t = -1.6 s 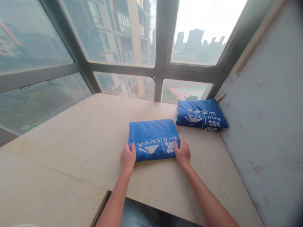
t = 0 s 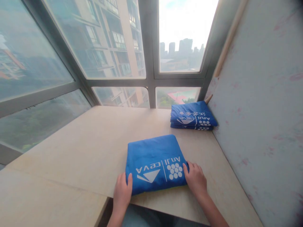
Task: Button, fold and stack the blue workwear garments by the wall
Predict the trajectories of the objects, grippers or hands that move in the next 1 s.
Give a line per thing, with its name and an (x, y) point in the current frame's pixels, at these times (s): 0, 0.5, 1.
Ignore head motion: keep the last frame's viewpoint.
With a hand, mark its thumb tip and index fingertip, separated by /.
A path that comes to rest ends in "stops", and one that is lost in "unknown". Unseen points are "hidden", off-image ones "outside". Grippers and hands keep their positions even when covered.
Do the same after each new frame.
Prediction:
folded blue workwear garment: (156, 165) (155, 180) (158, 179)
left hand: (130, 174)/(130, 174) (125, 193)/(125, 187) unknown
right hand: (184, 165)/(186, 163) (186, 177)/(186, 172) (190, 176)/(190, 169)

